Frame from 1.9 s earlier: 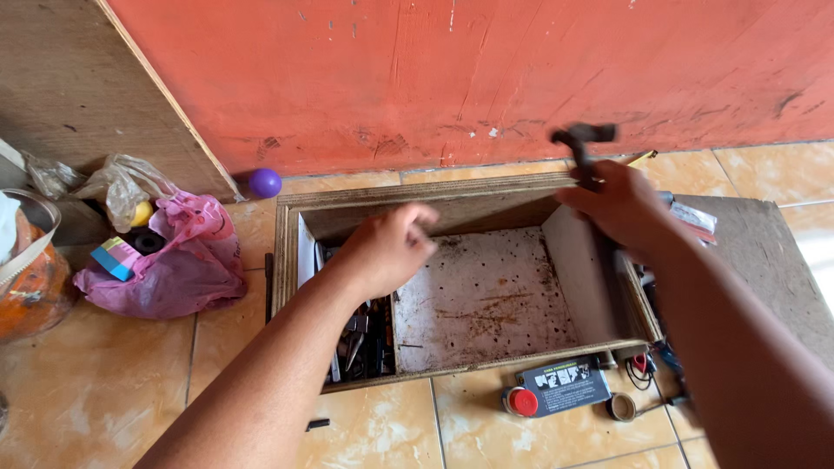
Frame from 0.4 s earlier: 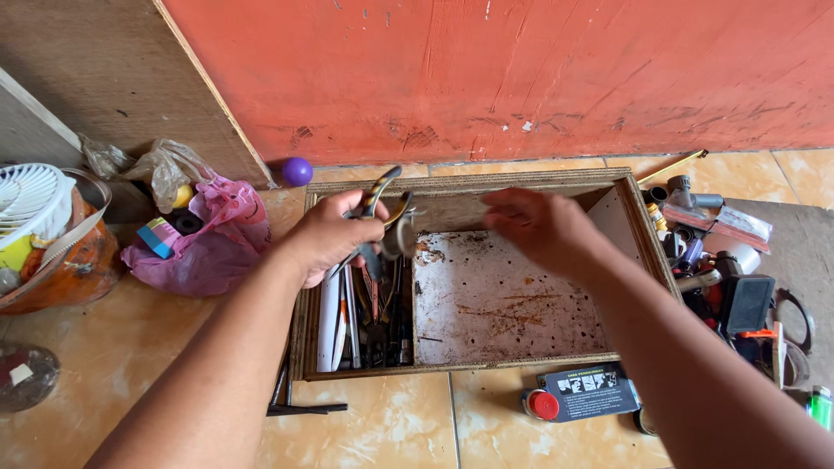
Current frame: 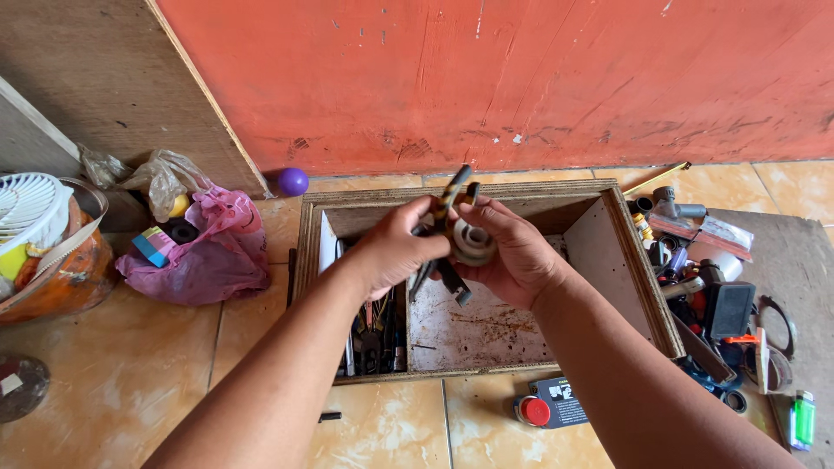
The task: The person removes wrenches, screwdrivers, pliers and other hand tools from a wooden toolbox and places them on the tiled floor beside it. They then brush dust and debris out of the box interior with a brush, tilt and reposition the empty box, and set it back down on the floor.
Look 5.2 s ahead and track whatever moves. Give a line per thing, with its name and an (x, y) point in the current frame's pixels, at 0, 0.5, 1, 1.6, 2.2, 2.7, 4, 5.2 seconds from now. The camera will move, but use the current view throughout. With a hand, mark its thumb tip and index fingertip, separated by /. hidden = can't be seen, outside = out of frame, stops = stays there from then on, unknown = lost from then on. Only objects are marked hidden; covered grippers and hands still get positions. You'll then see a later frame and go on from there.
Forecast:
yellow-black pliers bunched with a tape roll: (456, 234) (509, 238) (709, 246) (679, 291) (679, 291) (679, 291) (679, 291) hidden
bunch of blue- and yellow-handled pliers and tools: hidden hidden hidden hidden hidden (371, 297) (473, 246) (688, 238)
flat notched metal plate: hidden hidden (535, 270) (535, 270) (535, 270) (530, 296) (449, 201) hidden
left hand: (450, 248)/(457, 221) (507, 277)/(471, 186) (547, 237)/(544, 211) (431, 241)/(435, 240) (382, 326)/(368, 283) (384, 316)/(376, 310) (464, 234)/(470, 226) (552, 233)/(531, 198)
right hand: (466, 206)/(451, 200) (501, 223)/(495, 208) (702, 217)/(681, 214) (633, 211)/(647, 191) (543, 305)/(533, 272) (552, 300)/(530, 281) (471, 203)/(452, 223) (633, 213)/(638, 214)

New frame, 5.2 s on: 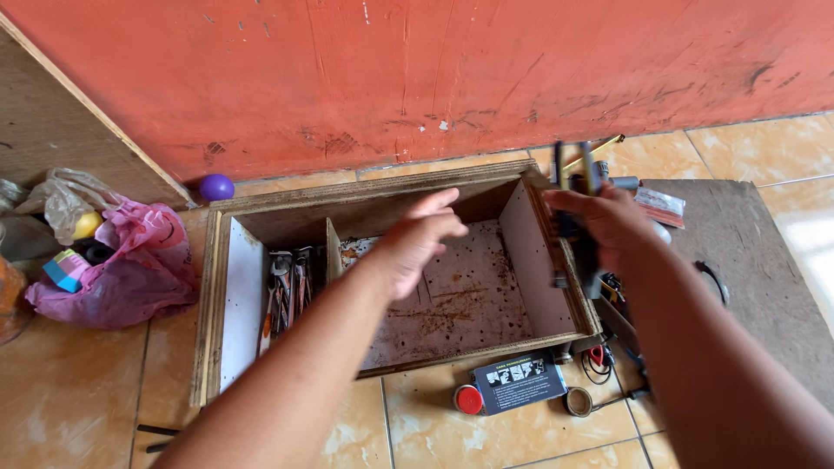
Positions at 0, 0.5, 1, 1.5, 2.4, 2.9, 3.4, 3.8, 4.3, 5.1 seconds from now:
wooden toolbox: (391, 280) (391, 280) (391, 280) (391, 280) (391, 280) (391, 275) (379, 229) stops
bunch of blue- and yellow-handled pliers and tools: (577, 221) (606, 237) (612, 265) stops
chrome L-shaped socket handle: hidden hidden hidden (288, 266) (467, 336) (496, 357) (482, 338) (480, 347) (444, 345) (444, 345)
blue screwdriver bunched with a flat file: hidden (316, 328) (316, 328) (316, 328) (316, 328) (316, 328) (316, 328) (316, 328) (314, 307) (311, 285)
left hand: (463, 225)/(451, 191) (298, 292)/(297, 271) (305, 321)/(291, 304) (302, 282)/(308, 289) (370, 306)/(358, 291) (410, 352)/(403, 355) (394, 273)/(385, 273) (310, 273)/(295, 252) (318, 283)/(316, 284) (332, 263)/(333, 276)
right hand: (551, 198)/(560, 198) (589, 263)/(630, 235) (547, 203)/(579, 175) (407, 213)/(407, 202) (455, 336)/(458, 331) (462, 377)/(468, 359) (463, 354)/(454, 344) (459, 358)/(453, 343) (427, 350)/(426, 340) (427, 342)/(427, 328)

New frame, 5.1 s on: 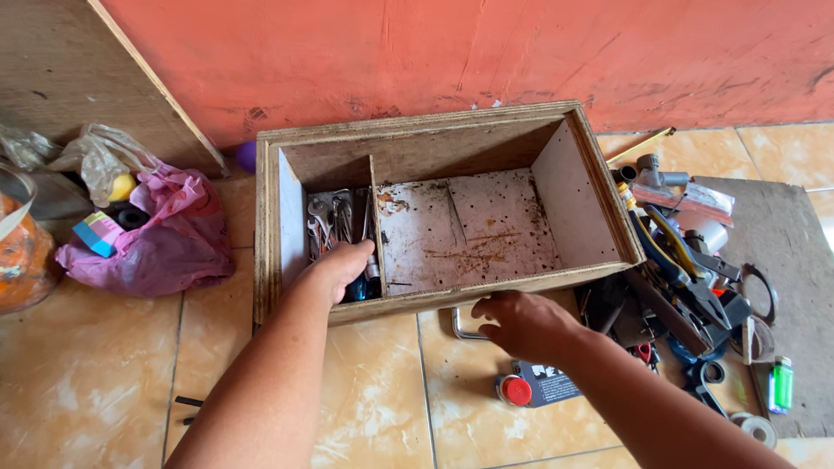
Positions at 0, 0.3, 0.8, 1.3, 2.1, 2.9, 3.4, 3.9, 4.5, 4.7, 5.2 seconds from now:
blue screwdriver bunched with a flat file: (360, 267) (357, 221) (508, 317) (521, 354) (493, 366) stops
bunch of chrome ring wrenches: hidden hidden hidden hidden (338, 227) (352, 237) (344, 197) (511, 321) (476, 351) (473, 353) (470, 366)
left hand: (371, 246)/(369, 260) (371, 214)/(368, 222) (501, 324)/(495, 284) (341, 238)/(338, 226) (354, 259)/(337, 250) (353, 261)/(348, 252) (351, 202)/(335, 202) (477, 354)/(457, 348) (468, 377)/(462, 367) (465, 371)/(455, 357) (460, 340)/(477, 344)
right hand: (481, 333)/(478, 319) (482, 323)/(478, 309) (540, 247)/(520, 261) (568, 318)/(549, 322) (545, 297)/(570, 286) (522, 312)/(549, 296) (506, 313)/(527, 288) (591, 234)/(570, 250) (494, 360)/(483, 347) (496, 352)/(493, 348) (490, 354)/(491, 356)

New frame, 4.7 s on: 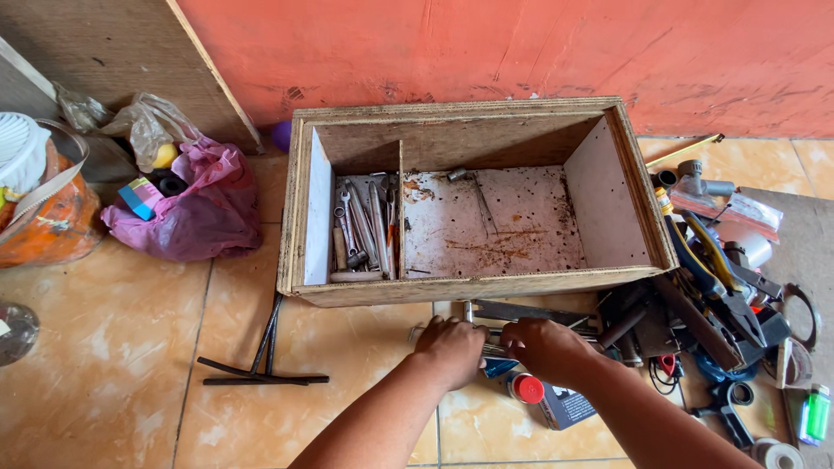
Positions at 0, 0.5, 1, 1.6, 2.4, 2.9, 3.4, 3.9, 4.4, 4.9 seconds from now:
bunch of chrome ring wrenches: (489, 347) (486, 357) (481, 373) stops
orange and white toothbrush: hidden hidden hidden (409, 187) (489, 337) (461, 335) stops
long flat silver wrenches: hidden hidden hidden hidden hidden hidden (361, 220) (373, 168) (436, 300) (481, 338)
left hand: (479, 363)/(470, 349) (478, 330)/(495, 337) (395, 256)/(387, 245) (399, 216)/(412, 214) (379, 239)/(380, 234) (384, 242)/(366, 228) (382, 253)/(382, 253) (348, 181)/(353, 183) (397, 243)/(407, 243) (366, 254)/(376, 232)
right hand: (512, 348)/(510, 344) (507, 347)/(507, 349) (430, 249)/(428, 241) (433, 223)/(431, 211) (519, 323)/(517, 318) (517, 327)/(530, 300) (467, 336)/(464, 318) (461, 266)/(450, 252) (462, 323)/(455, 293) (505, 354)/(494, 324)

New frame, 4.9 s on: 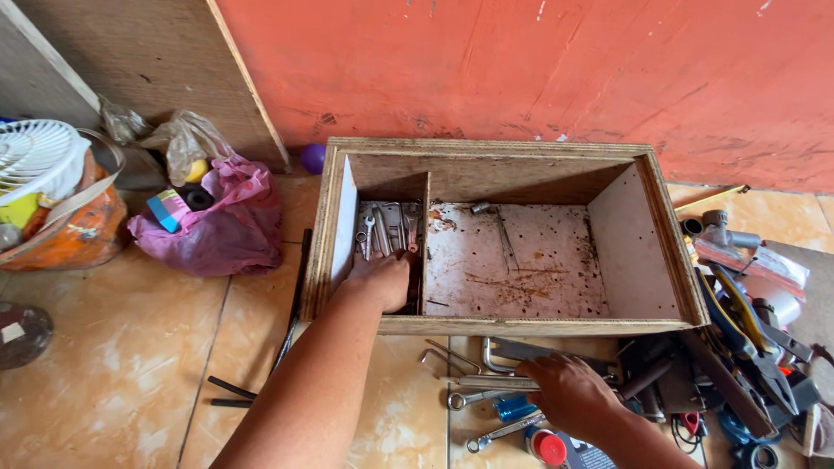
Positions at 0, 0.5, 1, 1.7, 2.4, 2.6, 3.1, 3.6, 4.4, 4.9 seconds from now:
long flat silver wrenches: (506, 383) (490, 393) stops
bunch of hex keys and thin metal tools: hidden hidden (374, 240) (371, 241) (427, 236) (463, 265) (506, 296) (523, 357) (519, 381) (517, 363)
left hand: (391, 284)/(401, 262) (387, 278)/(376, 275) (370, 286)/(369, 278) (373, 282)/(367, 287) (414, 231)/(409, 226) (456, 251)/(452, 241) (510, 253)/(522, 250) (484, 267)/(491, 267) (385, 271)/(404, 249) (387, 286)/(388, 283)
right hand: (527, 400)/(516, 367) (518, 393)/(505, 363) (498, 400)/(482, 370) (492, 405)/(478, 371) (488, 322)/(483, 306) (541, 253)/(518, 235) (538, 253)/(513, 253) (530, 290)/(524, 314) (548, 391)/(553, 389) (544, 387)/(547, 379)

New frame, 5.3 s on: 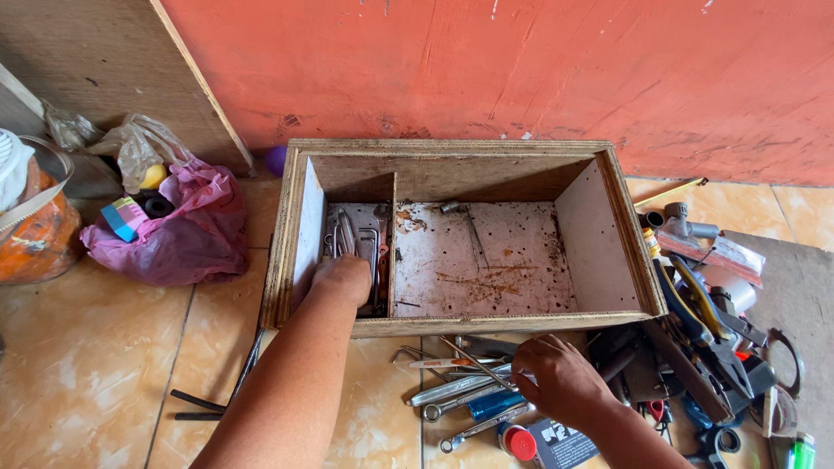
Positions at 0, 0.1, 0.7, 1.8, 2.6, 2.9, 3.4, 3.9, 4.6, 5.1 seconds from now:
bunch of hex keys and thin metal tools: (480, 363) (481, 364) (483, 368) (484, 384) (471, 402) (471, 402) (471, 402) hidden hidden hidden
cream-handled tool: hidden hidden hidden hidden hidden (326, 268) (463, 310) (447, 393) (432, 401) (432, 401)
left hand: (358, 289)/(354, 286) (358, 288)/(353, 285) (348, 261)/(345, 257) (345, 284)/(351, 285) (337, 270)/(345, 254) (342, 246)/(361, 220) (461, 279)/(455, 256) (341, 296)/(340, 294) (340, 298)/(343, 293) (411, 282)/(414, 261)
right hand: (516, 380)/(519, 374) (519, 380)/(519, 374) (505, 376)/(506, 367) (515, 387)/(516, 391) (483, 389)/(480, 372) (472, 386)/(470, 371) (458, 328)/(445, 326) (457, 407)/(454, 371) (431, 407)/(426, 381) (410, 304)/(397, 297)

